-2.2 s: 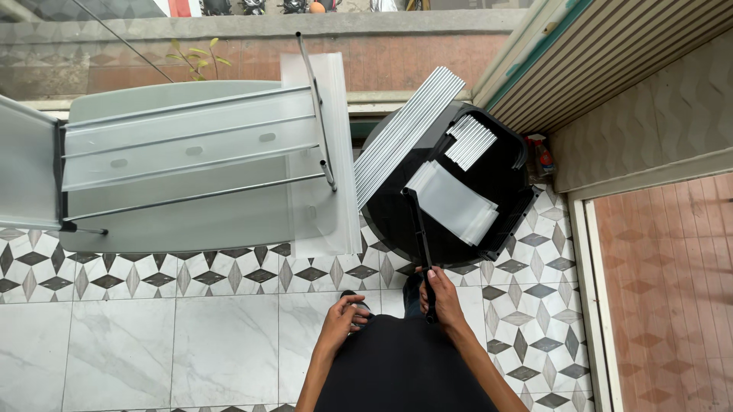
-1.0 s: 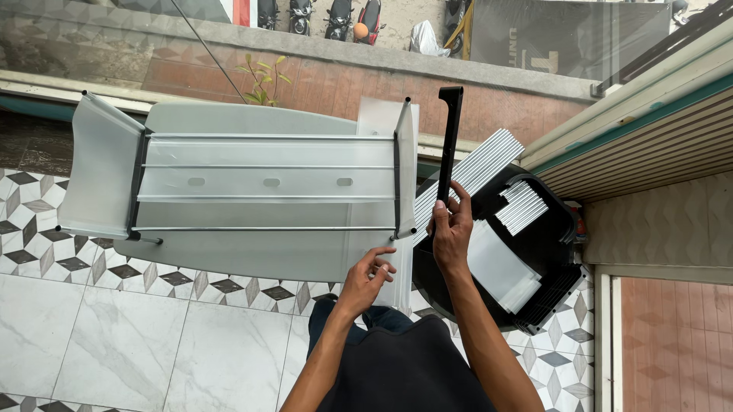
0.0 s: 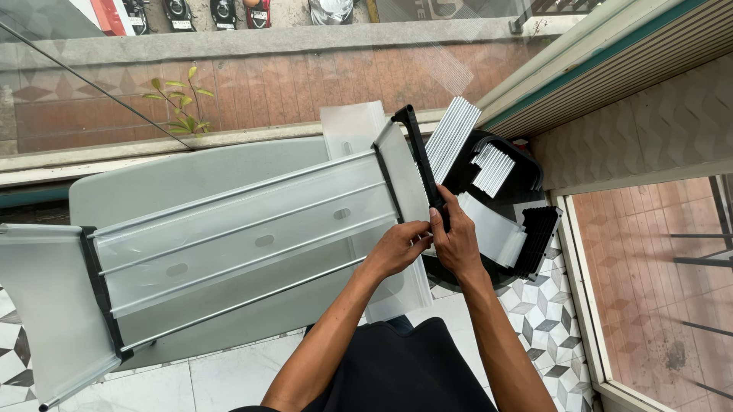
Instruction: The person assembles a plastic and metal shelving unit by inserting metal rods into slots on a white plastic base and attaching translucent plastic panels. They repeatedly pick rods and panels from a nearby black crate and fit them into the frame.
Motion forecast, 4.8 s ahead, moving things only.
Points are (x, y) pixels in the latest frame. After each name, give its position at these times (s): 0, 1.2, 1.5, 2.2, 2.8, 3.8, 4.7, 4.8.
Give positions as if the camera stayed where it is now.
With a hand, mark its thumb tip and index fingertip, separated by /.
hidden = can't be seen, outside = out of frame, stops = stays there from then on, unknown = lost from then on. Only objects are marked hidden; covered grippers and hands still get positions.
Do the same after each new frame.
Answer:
black plastic connector bar: (425, 168) (410, 174) (408, 175) (411, 178) (411, 177) (411, 179) (424, 181) (424, 181)
left hand: (430, 237)/(431, 233) (398, 114)/(399, 121) (397, 114)/(403, 129) (400, 108)/(399, 132) (397, 105)/(398, 129) (397, 105)/(402, 126) (402, 289)/(395, 267) (392, 300)/(385, 280)
right hand: (432, 210)/(438, 186) (418, 212)/(424, 190) (410, 214)/(415, 188) (422, 224)/(424, 214) (418, 224)/(418, 221) (414, 222)/(420, 225) (454, 261)/(450, 257) (448, 258)/(445, 255)

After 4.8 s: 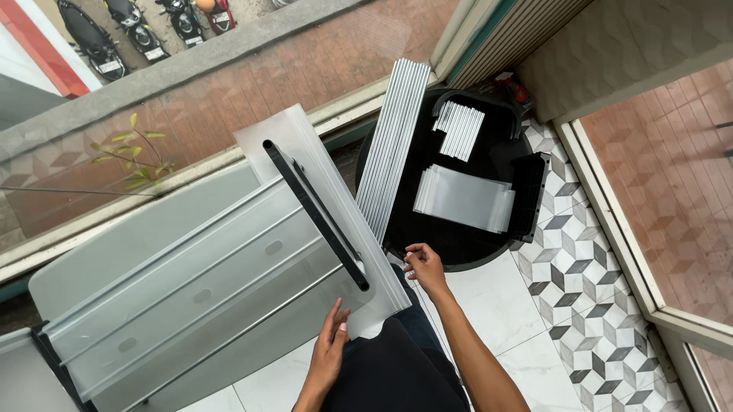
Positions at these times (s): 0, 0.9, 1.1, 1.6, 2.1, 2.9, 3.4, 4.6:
long metal rod: hidden (401, 154) (411, 143) (418, 157) (540, 120) (240, 370) (198, 392) (268, 337)
left hand: (344, 325)/(340, 301) (385, 367)/(377, 355) (387, 366)/(379, 353) (376, 370)/(368, 353) (352, 368)/(349, 348) outside/(273, 401) (349, 405)/(360, 391) (286, 341)/(285, 321)
right hand: (410, 254)/(407, 250) (386, 209)/(392, 212) (389, 208)/(397, 212) (405, 216)/(411, 219) (462, 274)/(467, 260) outside/(384, 411) (384, 395)/(386, 389) (406, 278)/(407, 271)

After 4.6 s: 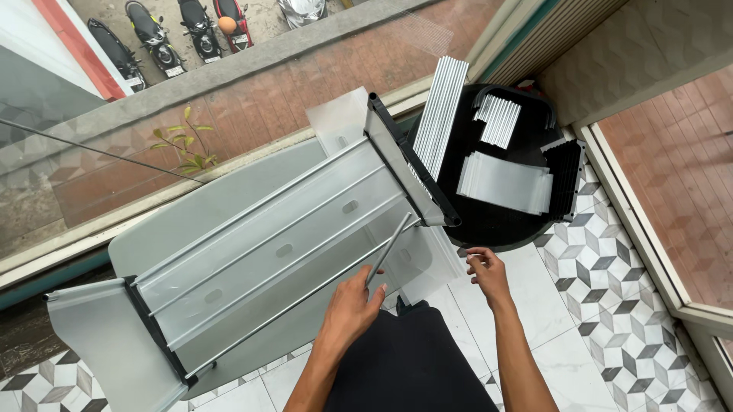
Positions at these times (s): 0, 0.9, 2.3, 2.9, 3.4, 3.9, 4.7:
long metal rod: (364, 286) (308, 316) (426, 304) (398, 325) (386, 357) (381, 356) (338, 375)
long translucent plastic panel: (395, 197) (410, 200) (652, 387) outside outside outside outside
left hand: (382, 288)/(377, 275) (352, 264)/(340, 259) (491, 284)/(471, 243) (462, 358)/(480, 314) (451, 372)/(446, 365) (436, 355)/(427, 349) (394, 359)/(411, 342)
right hand: (469, 256)/(468, 251) (475, 269)/(475, 266) outside unknown

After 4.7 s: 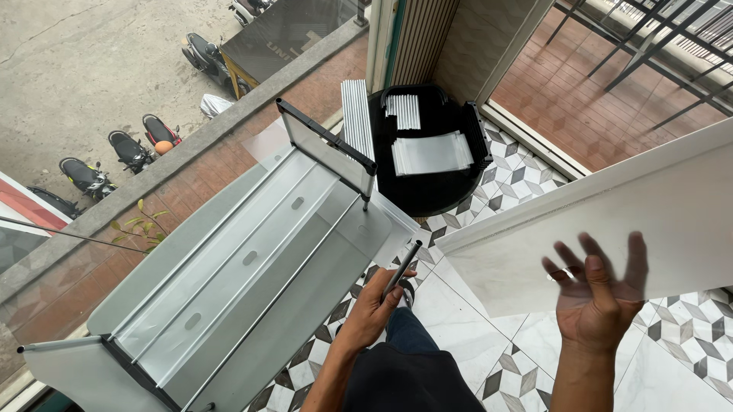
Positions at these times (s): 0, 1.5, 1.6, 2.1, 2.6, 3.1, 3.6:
long metal rod: (361, 326) (391, 311) (395, 303) (412, 268) (459, 212) (457, 180) (416, 164)
long translucent plastic panel: (676, 217) (649, 156) (642, 115) (626, 120) (629, 125) (554, 150) (473, 174)
left hand: (402, 286)/(415, 275) (390, 322)/(396, 331) (393, 315)/(399, 320) (369, 321)/(376, 336) (360, 329)/(364, 344) (330, 331)/(338, 349) (308, 309)/(333, 319)
right hand: (593, 260)/(630, 235) (552, 244)/(566, 207) (523, 249)/(532, 214) (510, 250)/(519, 217) (513, 248)/(521, 217) (488, 246)/(496, 215) (426, 267)/(423, 239)

